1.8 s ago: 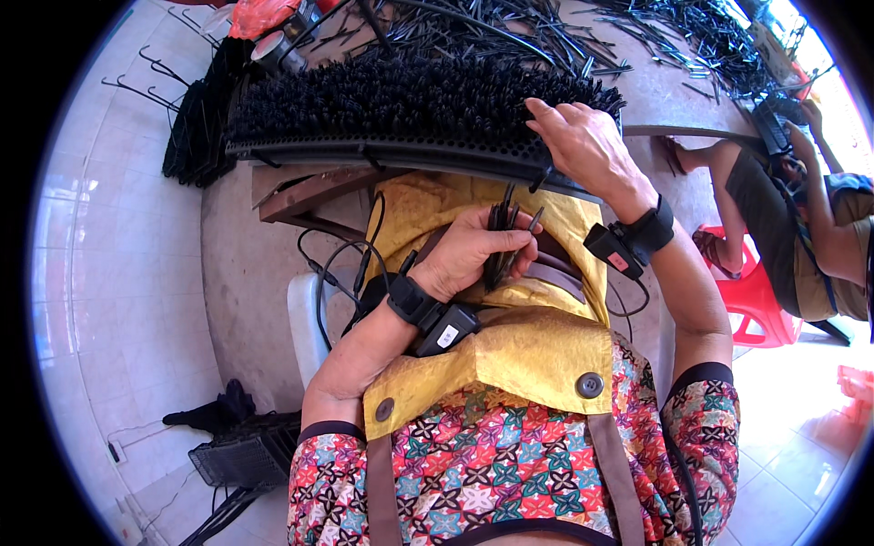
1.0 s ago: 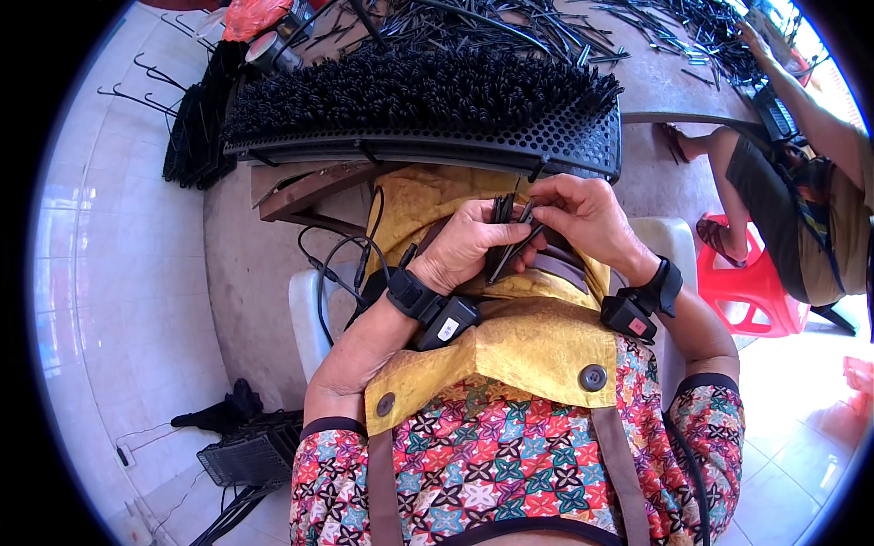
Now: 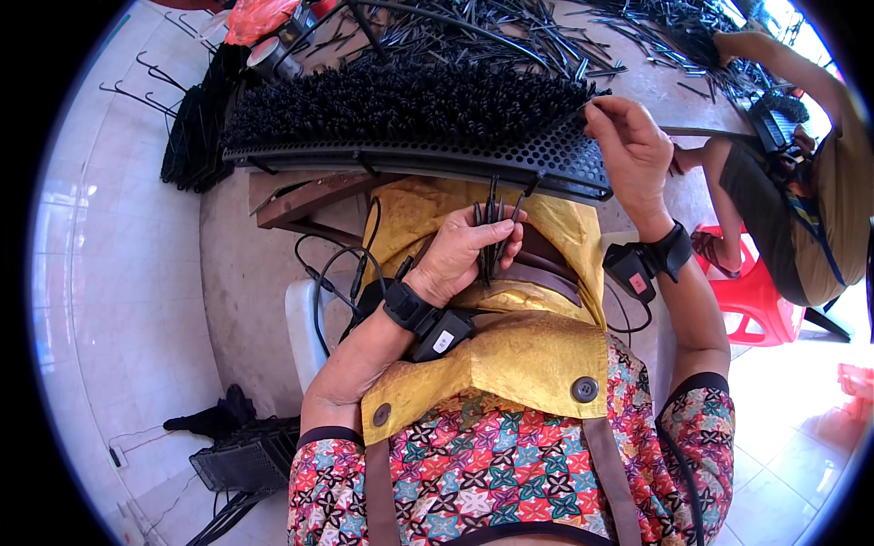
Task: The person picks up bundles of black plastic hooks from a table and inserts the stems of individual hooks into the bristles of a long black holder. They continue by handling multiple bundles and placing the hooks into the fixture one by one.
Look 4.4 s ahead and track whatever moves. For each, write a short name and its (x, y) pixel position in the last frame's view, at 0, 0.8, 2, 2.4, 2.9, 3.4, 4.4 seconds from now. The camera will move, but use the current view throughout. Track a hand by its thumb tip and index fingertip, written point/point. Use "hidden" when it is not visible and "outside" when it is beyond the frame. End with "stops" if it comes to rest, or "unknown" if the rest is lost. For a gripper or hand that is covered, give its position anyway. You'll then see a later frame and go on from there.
small bundle of black plastic hooks: (489, 235) (490, 240) (469, 236) (486, 236) (494, 240) (484, 236) (491, 239)
black plastic hook: (580, 109) (557, 100) hidden hidden hidden hidden hidden
black plastic hook: hidden hidden (555, 180) (511, 213) (524, 227) (546, 122) (569, 115)
left hand: (509, 222)/(520, 217) (510, 224)/(522, 218) (486, 203)/(506, 208) (502, 210)/(515, 207) (519, 229)/(531, 228) (504, 213)/(518, 212) (507, 207)/(530, 211)
right hand: (590, 112)/(593, 104) (557, 106)/(561, 100) (566, 198)/(574, 195) (517, 257)/(527, 239) (533, 199)/(529, 183) (555, 117)/(563, 97) (572, 121)/(575, 110)

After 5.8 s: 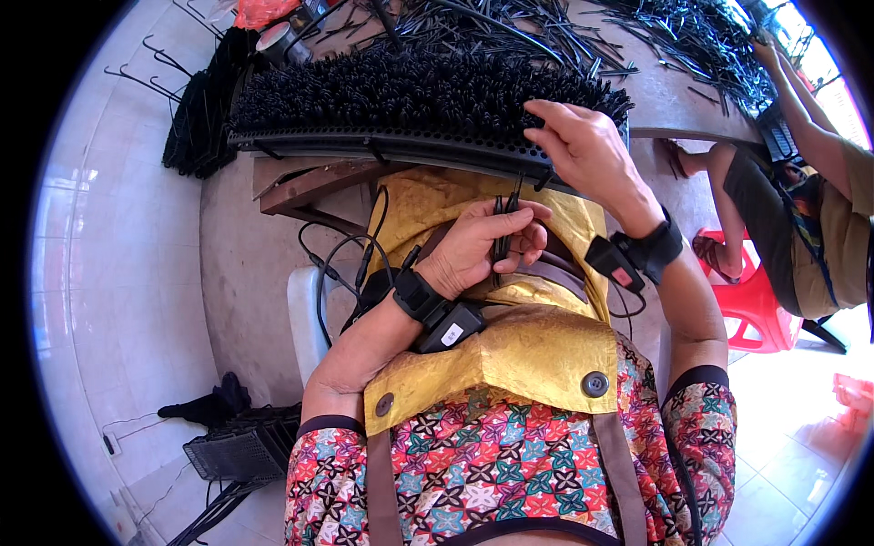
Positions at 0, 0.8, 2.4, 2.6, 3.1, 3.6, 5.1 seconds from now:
small bundle of black plastic hooks: (503, 235) (506, 234) (512, 237) (515, 233) (503, 215) (502, 216) (512, 219)
black plastic hook: hidden hidden hidden hidden (529, 196) (561, 163) hidden
left hand: (523, 209)/(546, 216) (533, 218)/(554, 221) (531, 219)/(547, 227) (534, 222)/(545, 226) (520, 206)/(526, 205) (519, 205)/(525, 214) (527, 205)/(538, 211)
right hand: (536, 138)/(530, 117) (569, 125)/(568, 115) (532, 199)/(539, 179) (533, 200)/(539, 184) (534, 194)/(539, 177) (599, 135)/(606, 116) (558, 186)/(557, 176)

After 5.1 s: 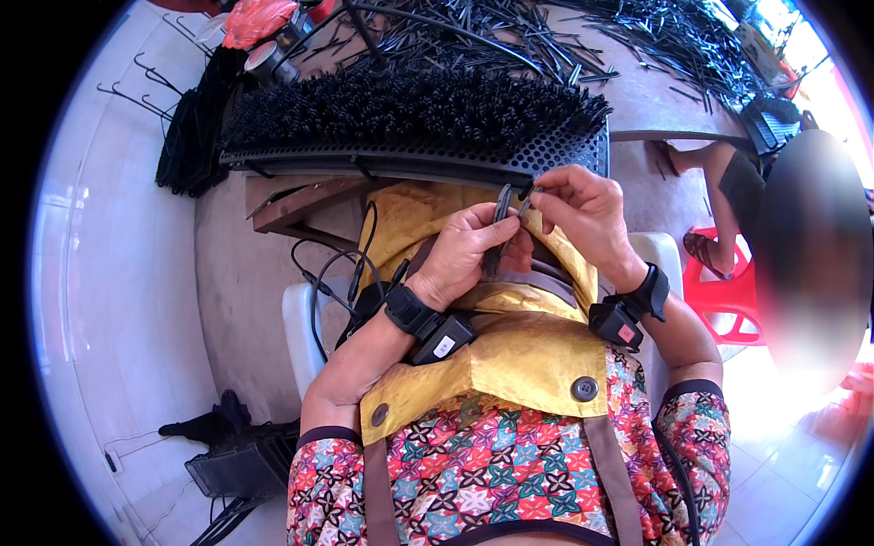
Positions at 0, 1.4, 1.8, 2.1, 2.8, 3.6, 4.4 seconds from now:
small bundle of black plastic hooks: (497, 229) (506, 236) (479, 221) (481, 230) (492, 221) stops
black plastic hook: hidden hidden (542, 170) (498, 206) (547, 191) hidden hidden
left hand: (511, 215)/(522, 220) (513, 221)/(533, 222) (483, 204)/(503, 204) (490, 202)/(504, 203) (500, 212)/(510, 215) (502, 215)/(516, 217) (504, 216)/(519, 219)
right hand: (540, 194)/(538, 184) (516, 207)/(520, 198) (555, 191)/(555, 178) (505, 260)/(511, 245) (556, 175)/(561, 147) (569, 121)/(564, 99) (559, 118)/(560, 105)

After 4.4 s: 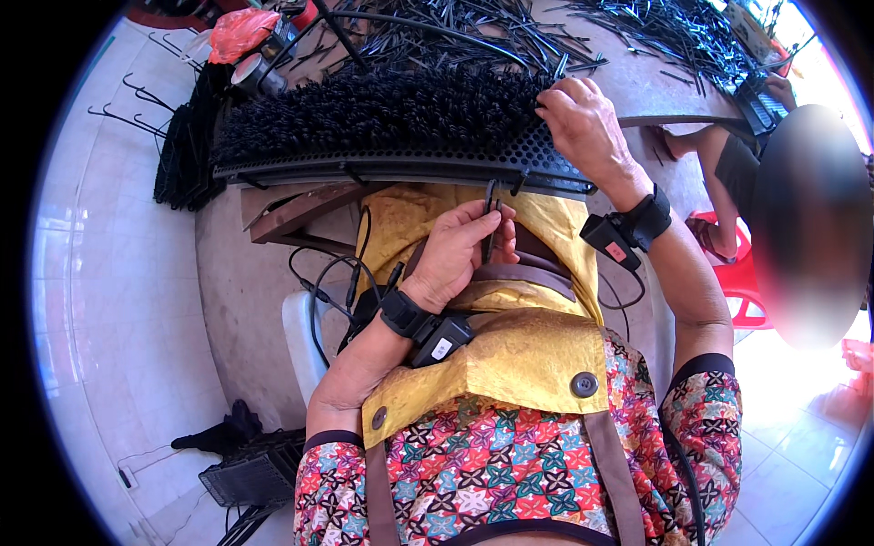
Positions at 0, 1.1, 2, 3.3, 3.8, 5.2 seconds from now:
small bundle of black plastic hooks: (489, 221) (546, 157) (562, 119) (550, 114) hidden hidden
left hand: (496, 213)/(511, 214) (508, 218)/(523, 222) (503, 215)/(519, 222) (501, 214)/(518, 222) (502, 213)/(517, 222) outside
right hand: (545, 110)/(545, 96) (578, 125)/(576, 116) (587, 120)/(582, 106) (556, 114)/(560, 106) (550, 118)/(552, 116) (622, 116)/(627, 112)

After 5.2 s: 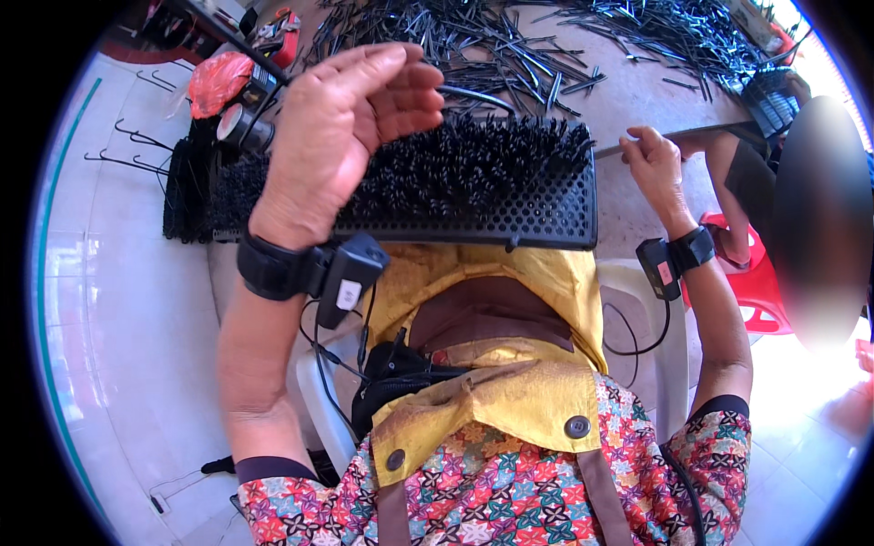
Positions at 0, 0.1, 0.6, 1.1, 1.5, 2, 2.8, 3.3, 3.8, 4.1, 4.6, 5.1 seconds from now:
large bundle of black plastic hooks: hidden hidden (506, 60) (506, 60) (504, 66) (504, 60) (550, 69) (545, 88) (526, 56) outside outside (496, 65)
left hand: (384, 49)/(419, 56) (397, 5)/(420, 14) (481, 38)/(470, 24) (479, 99)/(469, 66) (461, 90)/(467, 78) (455, 73)/(456, 69) (520, 100)/(551, 57) (515, 102)/(530, 86) (503, 73)/(509, 60) (487, 16)/(482, 11) outside (523, 35)/(520, 29)
right hand: (622, 140)/(627, 134) (619, 138)/(624, 133) (615, 113)/(625, 100) (613, 89)/(625, 82) (616, 92)/(626, 83) (616, 92)/(623, 86) stops

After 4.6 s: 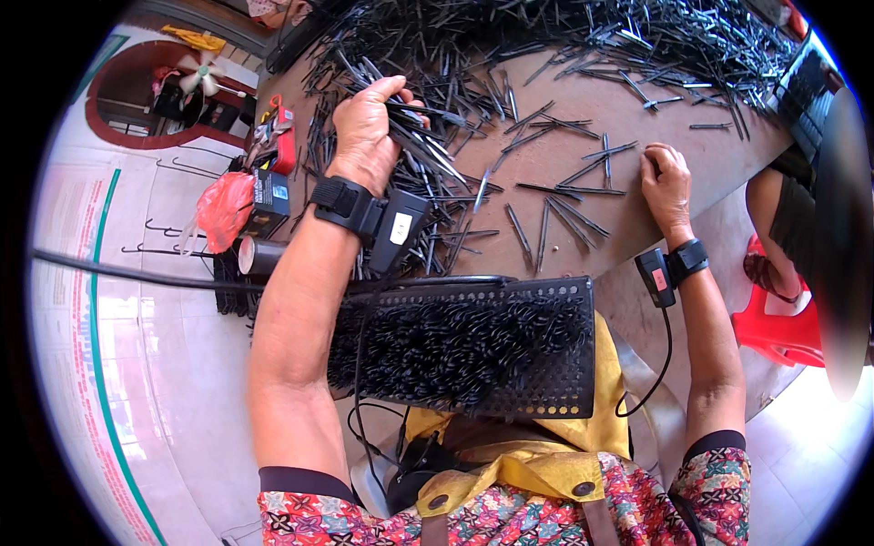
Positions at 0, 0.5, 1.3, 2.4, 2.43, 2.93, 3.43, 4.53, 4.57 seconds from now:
large bundle of black plastic hooks: (403, 123) (441, 336) (447, 453) (482, 460) (482, 460) (479, 454) (472, 457) (461, 453) (462, 452)
left hand: (398, 76)/(398, 86) (469, 270)/(472, 238) (482, 446)/(473, 419) (515, 450)/(518, 433) (515, 450)/(517, 434) (513, 451)/(515, 436) (505, 448)/(510, 436) (489, 432)/(489, 419) (491, 432)/(490, 419)
right hand: (647, 156)/(649, 154) (584, 279)/(575, 251) (467, 462)/(461, 431) (527, 405)/(523, 403) (528, 404)/(524, 402) (554, 403)/(549, 396) (576, 378)/(567, 377) (525, 453)/(515, 456) (526, 453)/(515, 455)

